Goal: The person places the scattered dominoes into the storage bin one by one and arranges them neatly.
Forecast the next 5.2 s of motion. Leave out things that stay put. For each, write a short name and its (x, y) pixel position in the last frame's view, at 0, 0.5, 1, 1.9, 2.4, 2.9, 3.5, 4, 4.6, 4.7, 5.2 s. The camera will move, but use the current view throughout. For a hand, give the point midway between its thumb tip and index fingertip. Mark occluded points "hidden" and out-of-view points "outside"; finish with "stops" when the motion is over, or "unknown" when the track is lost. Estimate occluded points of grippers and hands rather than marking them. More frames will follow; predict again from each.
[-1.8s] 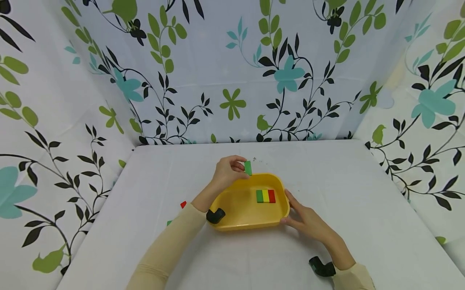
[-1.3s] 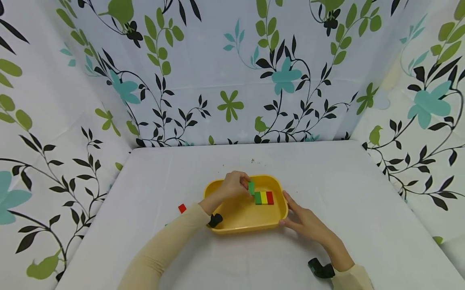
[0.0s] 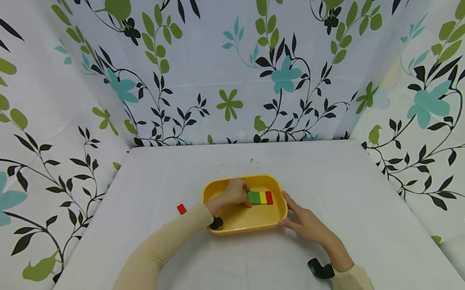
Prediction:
green domino: (169, 226) (169, 226) (169, 226) (169, 226) (169, 226) (169, 226) (169, 226) (173, 219) (174, 219) (173, 218) (170, 216)
left hand: (247, 198) (248, 198) (248, 198) (247, 187) (191, 172) (166, 198) (162, 226) (165, 220) (170, 222) (170, 222) (167, 218)

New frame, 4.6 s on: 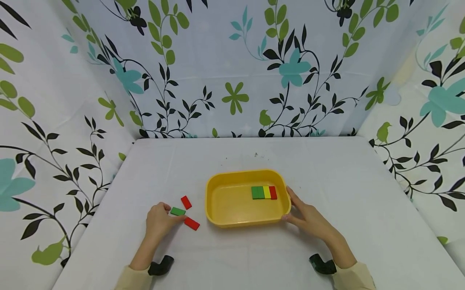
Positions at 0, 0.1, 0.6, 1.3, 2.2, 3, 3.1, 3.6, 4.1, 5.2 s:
green domino: (178, 212) (178, 211) (174, 209) (180, 192) (242, 177) (248, 176) (250, 178) (252, 189) (248, 191) (247, 194)
left hand: (174, 214) (174, 214) (171, 211) (178, 192) (238, 178) (245, 177) (246, 178) (248, 189) (244, 191) (244, 194)

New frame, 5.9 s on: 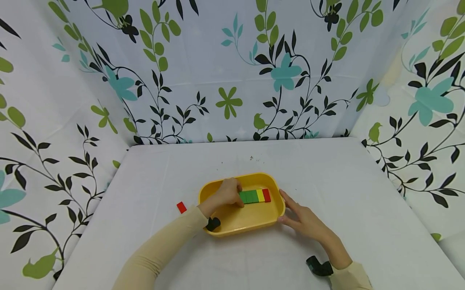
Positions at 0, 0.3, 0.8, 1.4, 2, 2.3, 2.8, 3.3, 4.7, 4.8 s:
red domino: (182, 208) (182, 208) (182, 208) (182, 208) (182, 208) (181, 208) (182, 205) (181, 189) (232, 194) (234, 196)
left hand: (240, 198) (238, 190) (205, 176) (168, 206) (177, 209) (178, 209) (179, 207) (179, 189) (228, 195) (230, 196)

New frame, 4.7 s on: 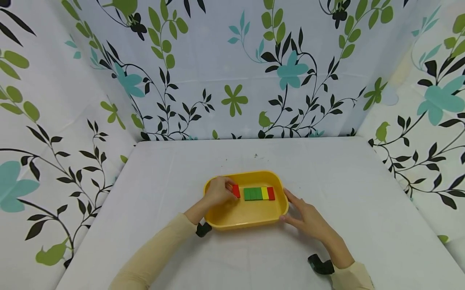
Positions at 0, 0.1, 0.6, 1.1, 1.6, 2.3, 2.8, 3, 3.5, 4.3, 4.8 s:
left hand: (233, 192) (235, 193) (237, 195) (238, 195) (238, 195) (234, 187) (196, 191) (185, 205) (188, 224) stops

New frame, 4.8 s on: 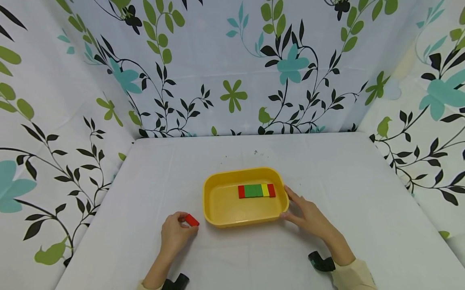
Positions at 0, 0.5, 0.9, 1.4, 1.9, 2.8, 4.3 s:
red domino: (192, 221) (183, 209) (192, 183) (217, 179) (226, 186) (234, 192) (235, 192)
left hand: (189, 221) (181, 208) (189, 183) (213, 179) (224, 185) (231, 192) (233, 192)

